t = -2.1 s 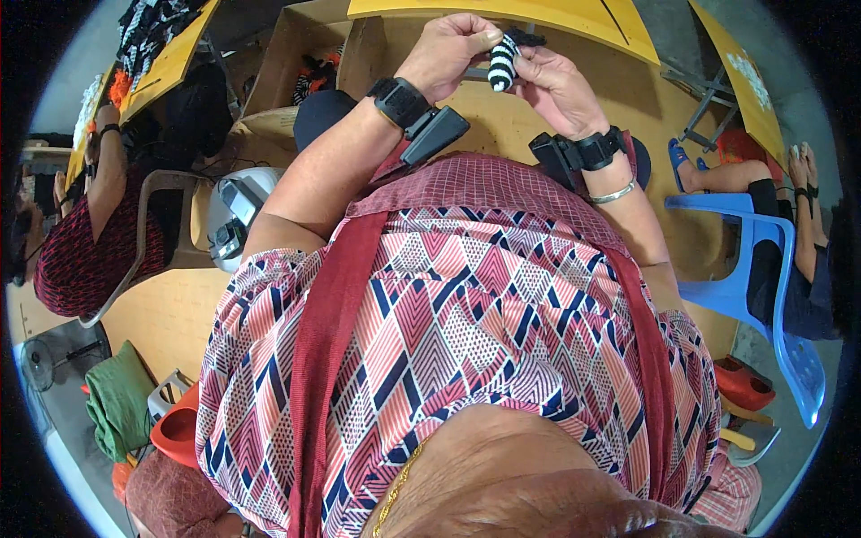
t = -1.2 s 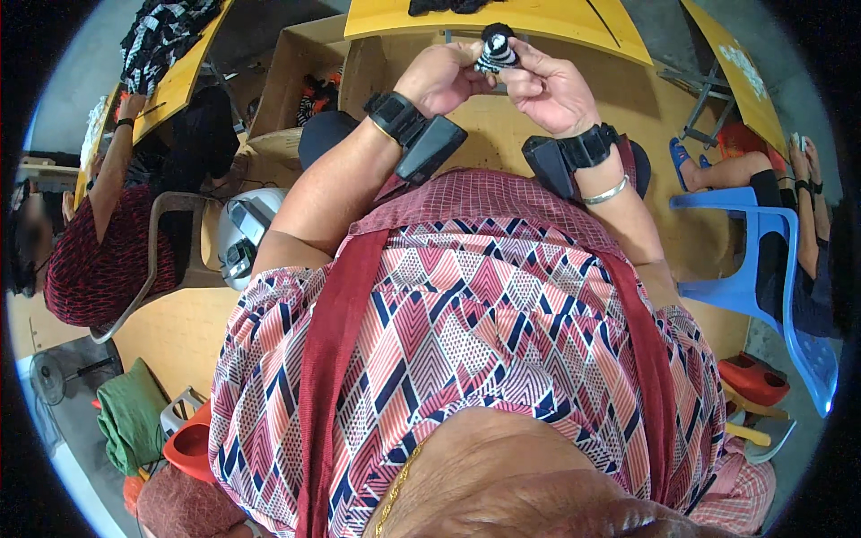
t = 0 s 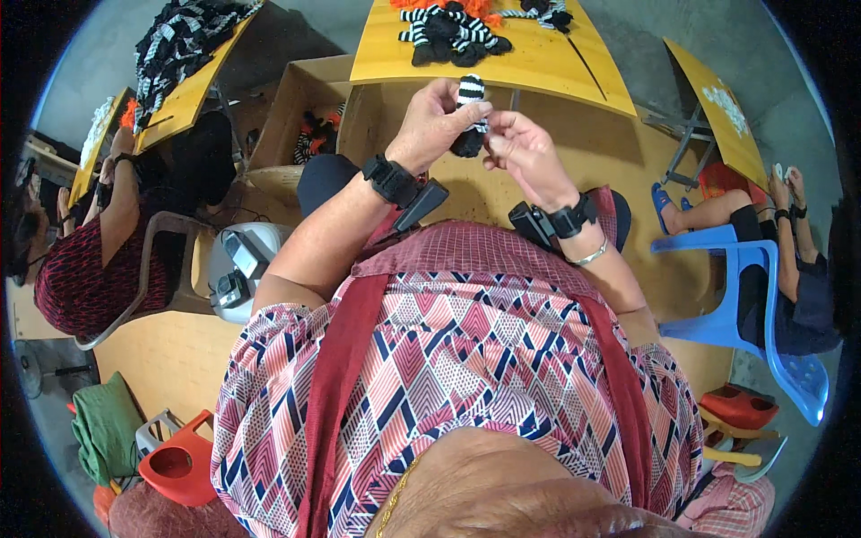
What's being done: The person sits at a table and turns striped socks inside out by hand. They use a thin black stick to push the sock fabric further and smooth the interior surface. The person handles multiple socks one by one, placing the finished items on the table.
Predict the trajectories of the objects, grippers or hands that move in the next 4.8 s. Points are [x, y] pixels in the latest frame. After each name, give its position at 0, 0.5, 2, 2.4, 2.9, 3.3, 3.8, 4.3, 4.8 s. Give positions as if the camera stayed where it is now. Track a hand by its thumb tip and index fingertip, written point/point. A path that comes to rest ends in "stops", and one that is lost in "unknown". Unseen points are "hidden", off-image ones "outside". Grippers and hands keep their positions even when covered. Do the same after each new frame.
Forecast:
black-and-white striped sock: [470, 113] [442, 113] [410, 44] [405, 23] outside outside outside outside outside
thin black stick: [587, 67] [599, 41] [645, 79] [530, 88] [487, 66] [491, 83] [490, 86] [507, 56] [479, 57]
left hand: [487, 108]/[477, 98] [441, 90]/[452, 94] [390, 17]/[411, 21] [368, 5]/outside outside outside outside/[449, 17] outside outside
right hand: [495, 137]/[487, 125] [588, 69]/[590, 68] [647, 110]/[654, 100] [552, 152]/[547, 116] [550, 144]/[530, 107] [552, 152]/[530, 118] [547, 163]/[527, 126] [551, 134]/[536, 97] [554, 140]/[535, 108]

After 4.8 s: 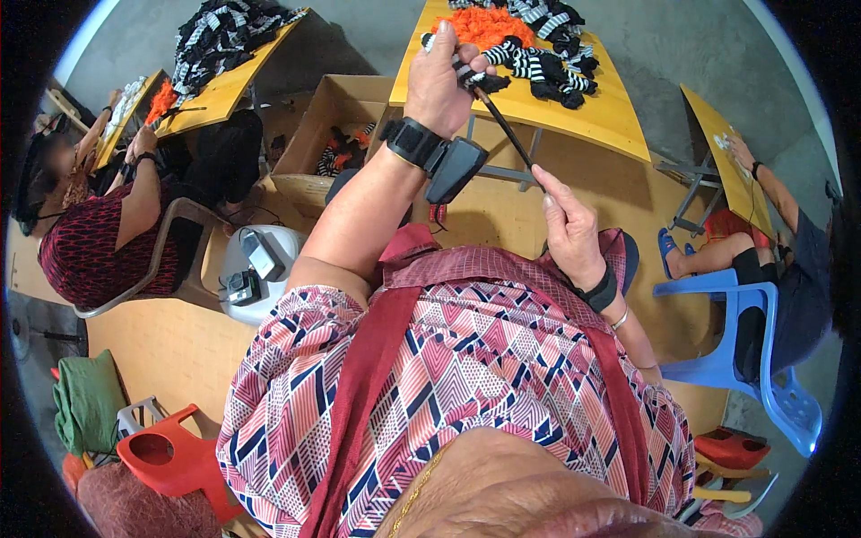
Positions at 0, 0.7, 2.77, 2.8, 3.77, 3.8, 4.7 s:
black-and-white striped sock: [465, 70] [471, 78] [533, 125] [532, 124] [520, 97] [519, 97] [524, 105]
thin black stick: [506, 129] [516, 154] [563, 175] [562, 175] [546, 170] [548, 173] [560, 185]
left hand: [442, 27]/[458, 44] [489, 50]/[484, 65] [538, 69]/[536, 106] [541, 75]/[539, 111] [482, 47]/[513, 58] [483, 47]/[516, 61] [485, 65]/[541, 79]
right hand: [552, 200]/[540, 173] [545, 212]/[534, 183] [569, 184]/[564, 184] [567, 184]/[562, 184] [560, 198]/[549, 211] [560, 198]/[548, 211] [557, 180]/[549, 193]

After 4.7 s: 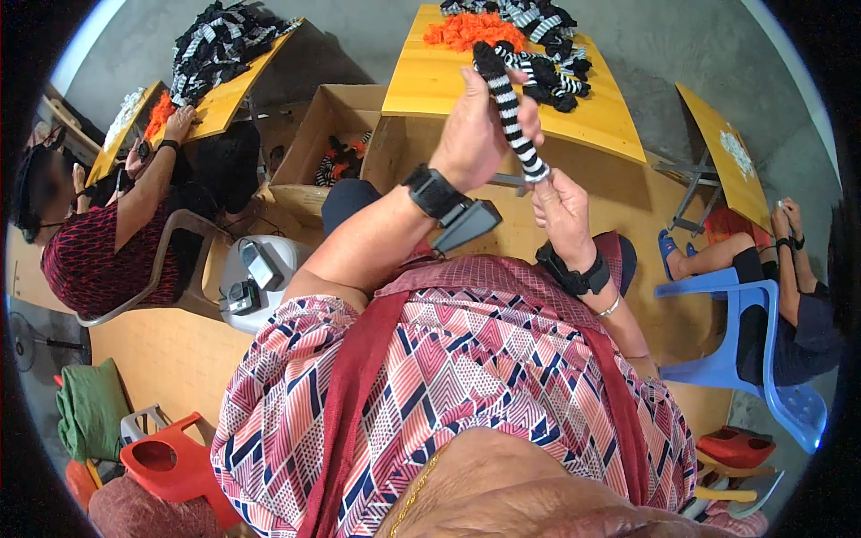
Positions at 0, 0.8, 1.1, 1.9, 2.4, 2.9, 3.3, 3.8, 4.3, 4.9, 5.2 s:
black-and-white striped sock: [507, 108] [524, 141] [514, 134] [507, 118] [523, 127] [530, 128] [539, 149] [515, 138] [509, 129] [519, 132] [525, 129]
thin black stick: [542, 186] hidden hidden [532, 197] hidden hidden hidden hidden [543, 201] [548, 204] [551, 206]
left hand: [469, 68]/[525, 82] [520, 74]/[520, 128] [528, 88]/[524, 130] [464, 51]/[494, 58] [495, 73]/[531, 88] [515, 60]/[539, 91] [545, 74]/[532, 123] [520, 79]/[531, 119] [493, 59]/[509, 65] [510, 67]/[521, 85] [499, 43]/[533, 62]
right hand: [539, 181]/[531, 193] [552, 196]/[547, 196] [535, 198]/[530, 201] [537, 199]/[527, 214] [533, 197]/[526, 202] [554, 202]/[545, 199] [557, 206]/[552, 203] [533, 211]/[528, 216] [549, 214]/[541, 222] [532, 196]/[527, 204] [544, 201]/[535, 199]

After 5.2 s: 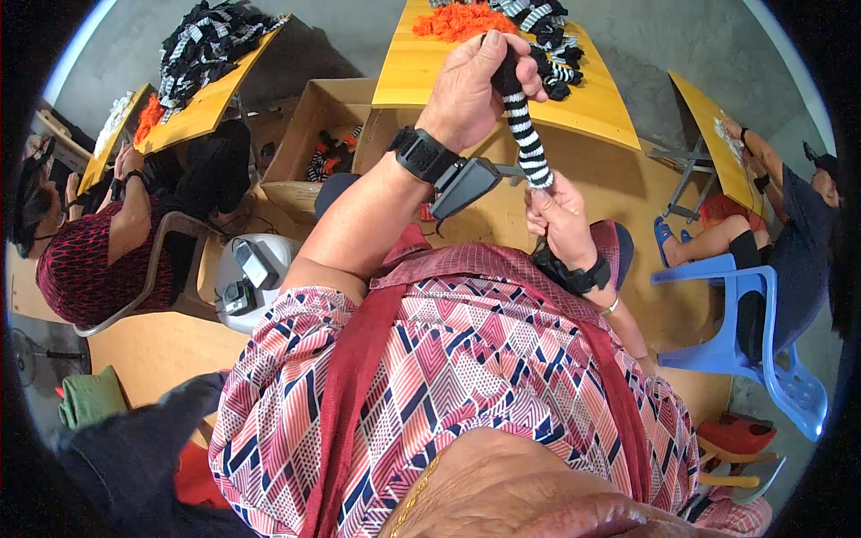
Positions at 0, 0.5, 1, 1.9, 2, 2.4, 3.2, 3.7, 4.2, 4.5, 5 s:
black-and-white striped sock: [519, 117] [522, 134] [531, 111] [507, 117] [509, 125] [510, 128] [496, 148] [485, 160] [486, 119] [477, 134] [508, 124]
thin black stick: [545, 192] [549, 189] [553, 185] [494, 199] [493, 208] [497, 210] [487, 218] hidden hidden hidden hidden
left hand: [493, 31]/[528, 50] [514, 56]/[524, 91] [495, 42]/[525, 46] [513, 53]/[507, 57] [514, 69]/[508, 72] [516, 68]/[506, 68] [490, 121]/[480, 121] [477, 122]/[468, 124] [452, 76]/[452, 75] [473, 82]/[465, 86] [469, 78]/[470, 87]
right hand: [538, 188]/[529, 186] [541, 206]/[531, 207] [558, 174]/[546, 183] [492, 205]/[485, 219] [495, 219]/[488, 233] [505, 153]/[503, 172] [498, 165]/[501, 177] [487, 205]/[488, 218] [503, 190]/[499, 196] [518, 194]/[513, 189] [539, 184]/[535, 173]

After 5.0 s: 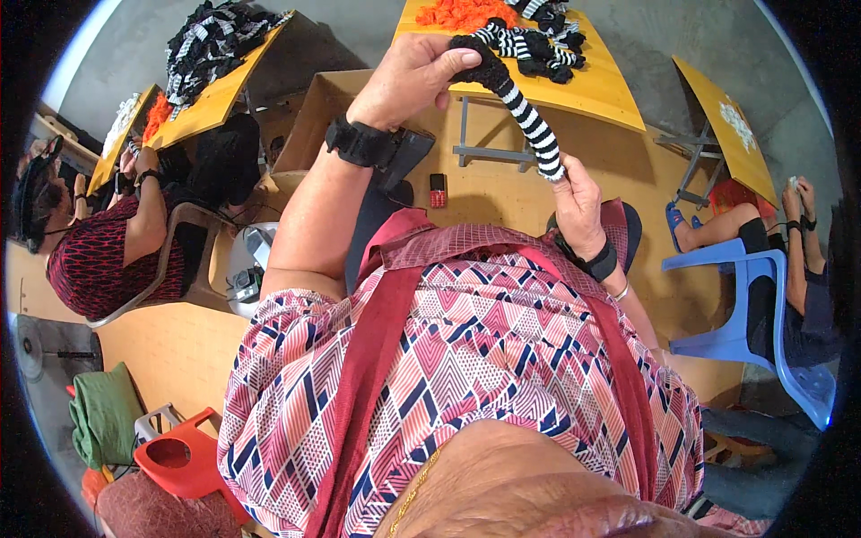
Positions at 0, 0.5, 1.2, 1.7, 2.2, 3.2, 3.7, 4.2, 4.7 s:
black-and-white striped sock: [518, 106] [519, 110] [515, 134] [502, 149] [492, 103] [514, 107] [508, 79] [531, 75] [481, 3]
thin black stick: hidden [519, 201] [507, 212] hidden hidden hidden [531, 164] hidden hidden
left hand: [474, 60]/[477, 68] [509, 56]/[513, 66] [510, 102]/[516, 115] [500, 120]/[496, 131] [460, 71]/[467, 68] [488, 50]/[496, 44] [474, 21]/[485, 38] [517, 27]/[521, 42] outside
right hand: [553, 170]/[549, 158] [512, 211]/[508, 222] [521, 134]/[520, 152] [506, 186]/[512, 196] [514, 178]/[512, 177] [540, 177]/[535, 168] [534, 168]/[523, 187] [551, 159]/[542, 168] [521, 94]/[507, 93]

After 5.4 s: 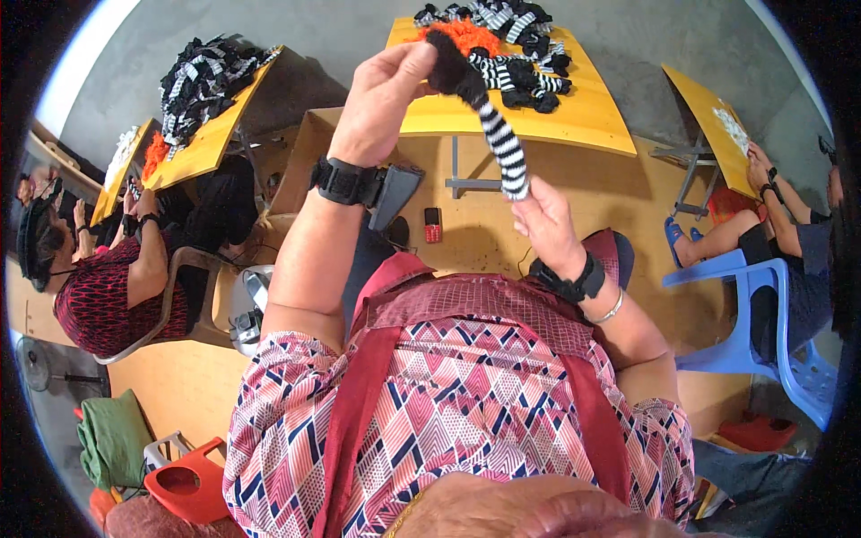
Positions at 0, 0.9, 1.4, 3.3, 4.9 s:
black-and-white striped sock: [490, 118] [496, 200] [483, 206] [477, 173] [476, 197]
left hand: [425, 51]/[446, 55] [487, 172]/[481, 173] [480, 186]/[474, 193] [437, 115]/[442, 101] [466, 152]/[462, 163]
right hand: [516, 193]/[508, 197] [503, 200]/[509, 211] [491, 227]/[499, 237] [521, 238]/[510, 235] [480, 215]/[476, 227]

